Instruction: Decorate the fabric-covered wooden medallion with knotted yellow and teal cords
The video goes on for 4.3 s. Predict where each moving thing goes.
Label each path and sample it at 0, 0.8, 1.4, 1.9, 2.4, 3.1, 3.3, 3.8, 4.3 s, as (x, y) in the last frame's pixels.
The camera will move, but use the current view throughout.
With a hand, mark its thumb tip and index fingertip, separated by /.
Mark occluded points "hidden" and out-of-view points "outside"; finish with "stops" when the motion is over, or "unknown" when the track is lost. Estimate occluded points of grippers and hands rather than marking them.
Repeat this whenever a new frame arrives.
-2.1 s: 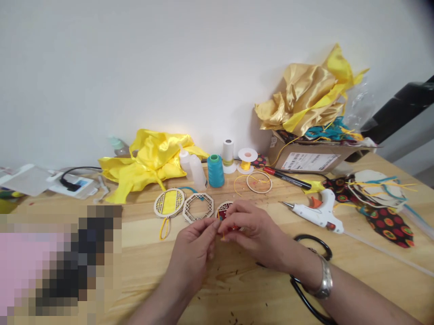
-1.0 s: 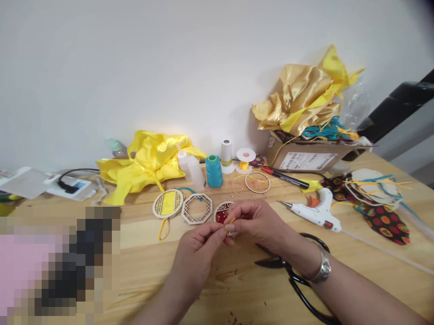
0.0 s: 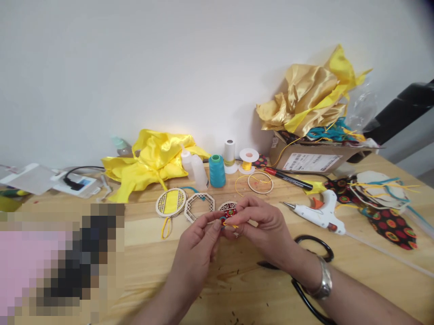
black scissors: (298, 275) (298, 275) (298, 275) (298, 275) (298, 275) (298, 275) (298, 275) (298, 275) (299, 261)
left hand: (223, 219)/(225, 214) (225, 220)/(227, 212) (226, 223)/(231, 219) (229, 230)/(234, 223) (232, 229)/(234, 227) (228, 227)/(230, 233) (228, 228)/(229, 235) (226, 221)/(227, 226) (224, 223)/(224, 227)
right hand: (230, 225)/(226, 225) (234, 233)/(228, 234) (232, 221)/(225, 225) (229, 225)/(226, 226) (233, 227)/(230, 232) (231, 228)/(228, 227) (231, 229)/(229, 230) (269, 232)/(263, 236) (309, 268)/(298, 245)

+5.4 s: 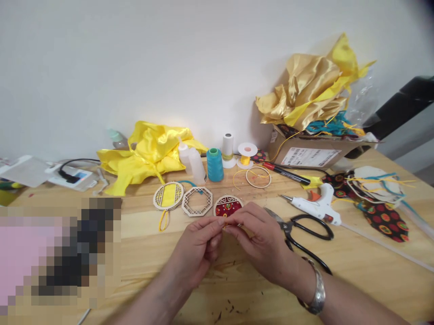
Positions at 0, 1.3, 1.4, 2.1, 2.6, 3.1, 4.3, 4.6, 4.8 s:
yellow and teal cords: (224, 225) (229, 222) (229, 222) (233, 227) (233, 226) stops
left hand: (226, 218)/(224, 228) (231, 226)/(238, 222) (231, 227)/(238, 222) (231, 231)/(239, 229) (230, 233)/(240, 230) (232, 235)/(241, 229) (229, 229)/(236, 225) stops
right hand: (230, 226)/(225, 225) (228, 223)/(229, 220) (229, 225)/(228, 221) (231, 230)/(234, 228) (232, 228)/(236, 228) (232, 228)/(237, 227) (231, 225)/(230, 226) stops

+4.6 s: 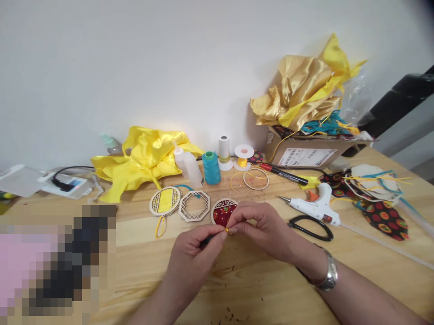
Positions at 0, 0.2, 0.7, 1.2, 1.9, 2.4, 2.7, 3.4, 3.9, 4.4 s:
right hand: (230, 227)/(227, 233) (232, 226)/(230, 232) (229, 226)/(230, 232) (227, 225)/(228, 230) (226, 227)/(228, 228) (231, 217)/(234, 223) (232, 213)/(234, 221) stops

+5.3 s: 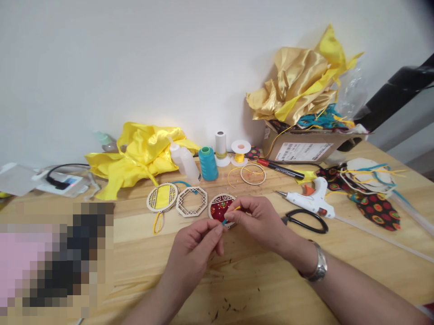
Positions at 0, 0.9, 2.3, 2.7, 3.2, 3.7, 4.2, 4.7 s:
yellow and teal cords: (226, 220) (254, 185) (194, 221) (180, 222) (189, 222) (191, 222) (180, 224) (180, 219)
black scissors: (292, 227) (292, 227) (292, 227) (288, 228) (292, 230) (292, 230) (292, 225) (300, 219)
white hot glue gun: (312, 200) (312, 200) (312, 200) (312, 200) (310, 201) (294, 185) (290, 186) (290, 186)
left hand: (224, 226)/(227, 238) (200, 218)/(190, 196) (195, 224)/(198, 221) (181, 215)/(184, 218) (190, 218)/(193, 216) (192, 215)/(195, 217) (180, 211)/(182, 215) (176, 208)/(179, 210)
right hand: (225, 215)/(226, 221) (257, 179)/(258, 185) (218, 263)/(202, 239) (287, 245)/(274, 230) (337, 221)/(330, 217) (296, 199)/(295, 196) (296, 235)/(288, 224) (209, 276)/(204, 209)

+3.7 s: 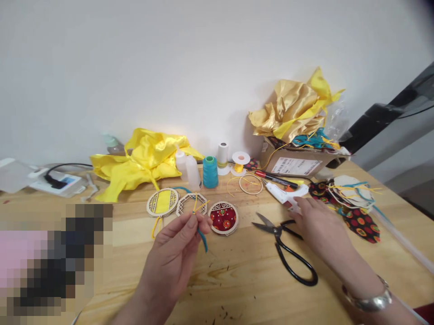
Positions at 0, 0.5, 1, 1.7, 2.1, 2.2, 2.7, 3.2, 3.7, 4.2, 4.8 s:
yellow and teal cords: (197, 225) (188, 227) (189, 222) (198, 221) (220, 219) (223, 222) (222, 228) (223, 229) (224, 228) (225, 227) (217, 220)
black scissors: (286, 239) (286, 234) (294, 226) stops
left hand: (199, 218)/(201, 221) (188, 214)/(190, 218) (185, 212)/(187, 213) (204, 212)/(206, 211) (221, 224)/(225, 230) (225, 228)/(229, 237) (221, 228)/(225, 243) (221, 231)/(226, 239) (225, 228)/(224, 239) (225, 228)/(223, 236) (216, 221)/(217, 228)
right hand: (290, 209)/(289, 206) (289, 244)/(282, 233) (214, 277)/(210, 214) (238, 214)/(235, 226) (222, 219)/(218, 224) (220, 224)/(217, 226) (222, 219)/(227, 228) (223, 221)/(226, 230) (223, 221)/(226, 229) (224, 220)/(227, 228) (233, 226)/(226, 232)

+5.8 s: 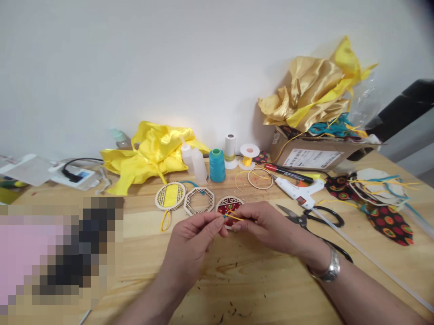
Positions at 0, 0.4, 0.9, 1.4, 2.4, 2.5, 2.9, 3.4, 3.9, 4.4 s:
yellow and teal cords: (227, 217) (222, 212) (223, 214) (240, 232) (223, 213) (223, 213) (225, 214) (225, 215) (247, 247) (225, 214)
left hand: (223, 220)/(227, 225) (219, 216)/(222, 220) (219, 217)/(225, 218) (232, 234)/(240, 244) (221, 215)/(223, 218) (222, 215)/(224, 218) (221, 216)/(223, 218) (223, 217)/(226, 219) (243, 245)/(246, 260) (220, 216)/(223, 220)
right hand: (233, 224)/(226, 232) (231, 226)/(224, 235) (236, 235)/(232, 237) (240, 222)/(236, 226) (229, 227)/(237, 241) (230, 229)/(237, 243) (229, 236)/(238, 252) (237, 237)/(237, 244) (239, 223)/(236, 230) (229, 233)/(228, 244)

